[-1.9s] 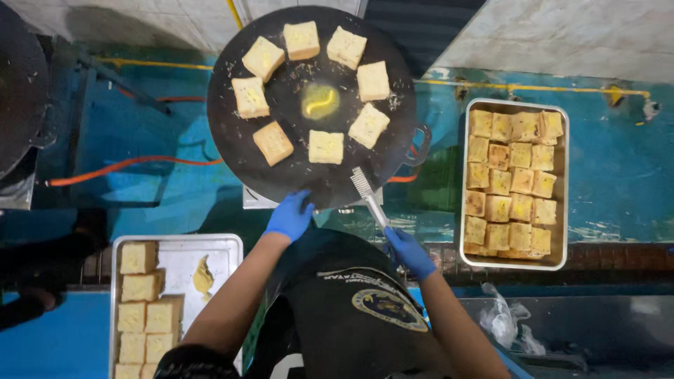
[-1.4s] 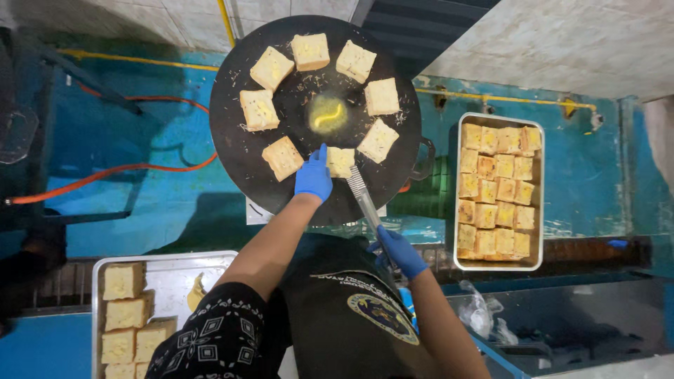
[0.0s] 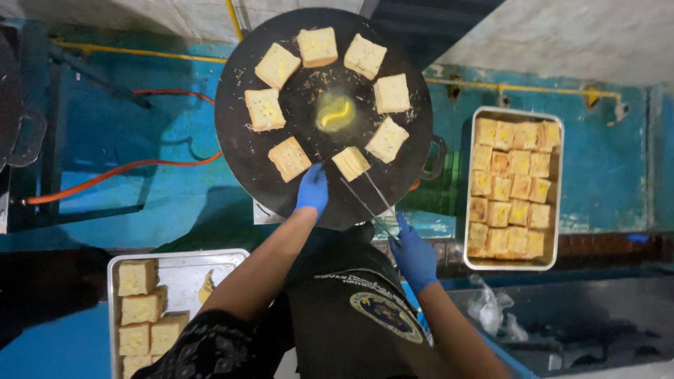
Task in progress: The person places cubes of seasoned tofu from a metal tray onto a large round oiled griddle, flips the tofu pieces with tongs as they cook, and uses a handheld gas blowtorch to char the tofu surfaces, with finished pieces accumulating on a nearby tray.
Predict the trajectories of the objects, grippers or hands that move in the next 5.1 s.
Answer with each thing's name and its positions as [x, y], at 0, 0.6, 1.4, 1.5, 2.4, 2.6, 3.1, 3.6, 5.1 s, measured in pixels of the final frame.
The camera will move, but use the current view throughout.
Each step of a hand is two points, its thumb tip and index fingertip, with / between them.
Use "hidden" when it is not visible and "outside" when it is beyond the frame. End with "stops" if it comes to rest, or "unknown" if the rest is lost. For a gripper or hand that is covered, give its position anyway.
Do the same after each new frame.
metal tongs: [373, 203] [378, 191] [420, 209] [425, 197] [414, 167] [412, 169] [440, 176] [436, 126] [434, 122]
tofu cube: [351, 163] [337, 174] [339, 174] [339, 174] [345, 168] stops
tofu cube: [386, 140] [386, 140] [386, 140] [386, 140] [392, 134] [389, 134] [386, 146] [383, 157] [383, 157]
tofu cube: [392, 94] [392, 94] [392, 94] [392, 94] [392, 94] [392, 94] [392, 94] [392, 94] [392, 109]
left hand: [328, 168]/[328, 155] [323, 185]/[322, 174] [363, 200]/[361, 172] [371, 191]/[369, 163] [368, 130]/[369, 118] [360, 137]/[362, 127] [370, 144]/[365, 129] [377, 122]/[367, 110] [363, 113]/[359, 115]
right hand: [389, 240]/[400, 215] [388, 221]/[387, 211] [430, 227]/[418, 230] [436, 216]/[425, 220] [432, 194]/[435, 176] [445, 199]/[439, 172] [455, 209]/[457, 189] [458, 155]/[450, 153] [475, 120]/[455, 105]

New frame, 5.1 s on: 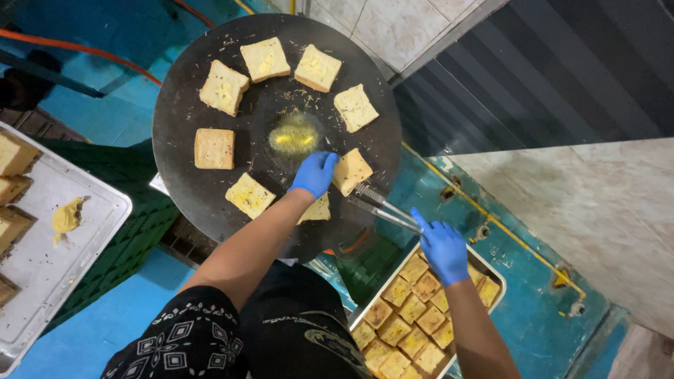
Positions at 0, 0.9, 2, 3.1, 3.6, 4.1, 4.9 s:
metal tongs: [386, 210] [403, 219] [382, 151] [412, 165] [411, 138] [374, 99] [373, 90]
left hand: [334, 156]/[332, 155] [340, 153]/[339, 140] [354, 104]/[356, 92] [355, 103]/[352, 90] [320, 110]/[321, 101] [262, 253]/[273, 246] [280, 261]/[290, 249]
right hand: [422, 234]/[412, 207] [404, 248]/[395, 242] [392, 176]/[391, 185] [425, 204]/[432, 170] [419, 173]/[419, 173] [398, 114]/[397, 125] [403, 109]/[403, 86]

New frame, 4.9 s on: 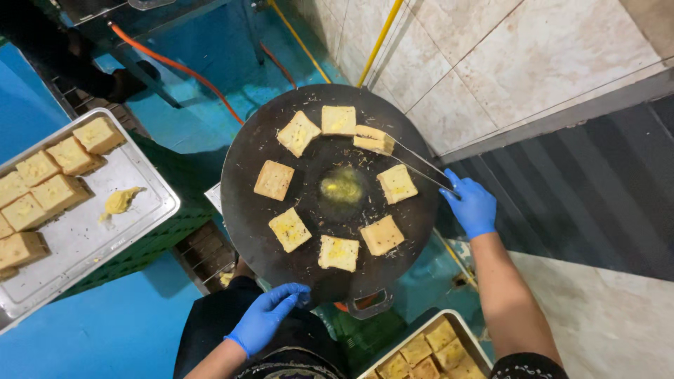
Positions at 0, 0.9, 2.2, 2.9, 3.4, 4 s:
metal tongs: [419, 167] [426, 140] [355, 173] [367, 167] [365, 178] [349, 186]
tofu cube: [338, 120] [338, 120] [338, 120] [355, 109] [344, 128] [344, 128]
left hand: [295, 299]/[307, 290] [310, 295]/[322, 288] [227, 245]/[241, 245] [225, 242]/[241, 240] [231, 249]/[248, 247] [225, 248]/[241, 246]
right hand: [442, 190]/[447, 171] [438, 166]/[440, 160] [358, 200]/[350, 203] [360, 195]/[375, 189] [383, 223]/[389, 192] [363, 212]/[355, 211]

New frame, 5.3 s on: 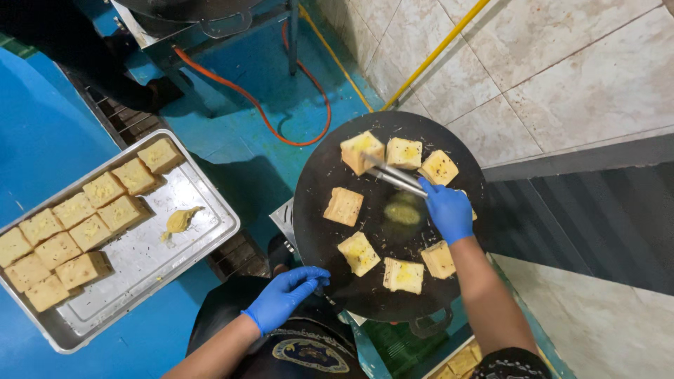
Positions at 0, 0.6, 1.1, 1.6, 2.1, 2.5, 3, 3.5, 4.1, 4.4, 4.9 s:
metal tongs: [398, 178] [410, 200] [406, 211] [388, 222] [387, 207] [394, 231] [384, 234] [367, 242] outside hidden hidden
tofu cube: [343, 206] [343, 206] [343, 206] [342, 205] [342, 187] [349, 207] stops
left hand: [314, 283]/[326, 275] [325, 284]/[336, 279] [312, 270]/[323, 264] [330, 219]/[326, 202] [323, 202]/[329, 194] [317, 214]/[318, 200] [325, 220]/[327, 210] [318, 217]/[325, 206] [262, 239]/[259, 243] [253, 278]/[246, 276] [293, 312]/[282, 300]
right hand: [428, 199]/[422, 178] [434, 229]/[437, 207] [425, 243]/[427, 232] [414, 241]/[406, 241] [412, 238]/[413, 218] [441, 250]/[425, 227] [389, 277]/[402, 253] [358, 279]/[378, 259] outside outside outside

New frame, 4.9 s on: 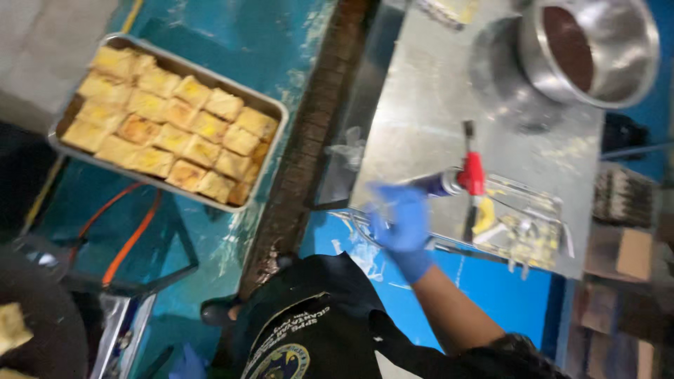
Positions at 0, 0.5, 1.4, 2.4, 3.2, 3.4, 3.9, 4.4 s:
gas blowtorch with red head: [448, 183] [449, 176] [238, 291] [135, 299] [116, 373] [152, 375] [252, 303] [339, 308]
left hand: [202, 327]/[203, 340] [301, 256]/[300, 246] [261, 308]/[191, 312] [128, 349]/[32, 350] outside [172, 367]/outside [269, 313]/[209, 342] [362, 328]/[306, 345]
right hand: [372, 209]/[376, 193] [447, 174]/[470, 162] [253, 294]/[214, 263] [177, 311]/[152, 283] [99, 372]/[79, 372] outside [250, 296]/[242, 296] [342, 302]/[339, 302]

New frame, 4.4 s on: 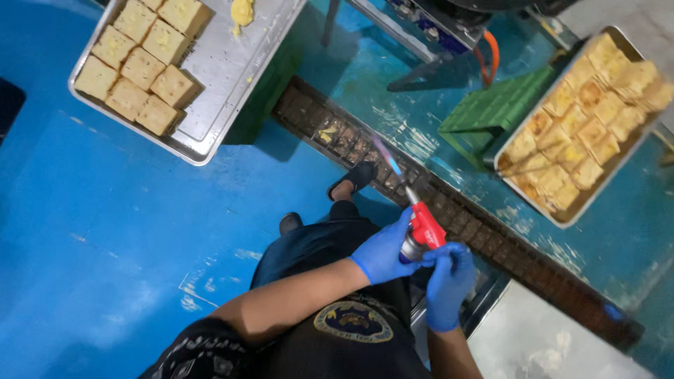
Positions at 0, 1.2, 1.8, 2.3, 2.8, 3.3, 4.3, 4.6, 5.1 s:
gas blowtorch with red head: [419, 240] [386, 314] [380, 326] [370, 316] [373, 305] [359, 222] [302, 171] [307, 170] [354, 167]
left hand: [418, 265]/[413, 204] [369, 342]/[384, 295] [352, 361]/[375, 299] [342, 357]/[356, 309] [347, 342]/[352, 295] [357, 245]/[357, 199] [308, 181]/[300, 167] [314, 179]/[306, 164] [360, 185]/[354, 161]
right hand: [443, 250]/[440, 246] [401, 319]/[409, 302] [398, 335]/[409, 314] [393, 307]/[396, 294] [393, 293]/[394, 281] [367, 214]/[368, 213] [296, 112]/[297, 107] [301, 111]/[302, 111] [385, 154]/[389, 137]

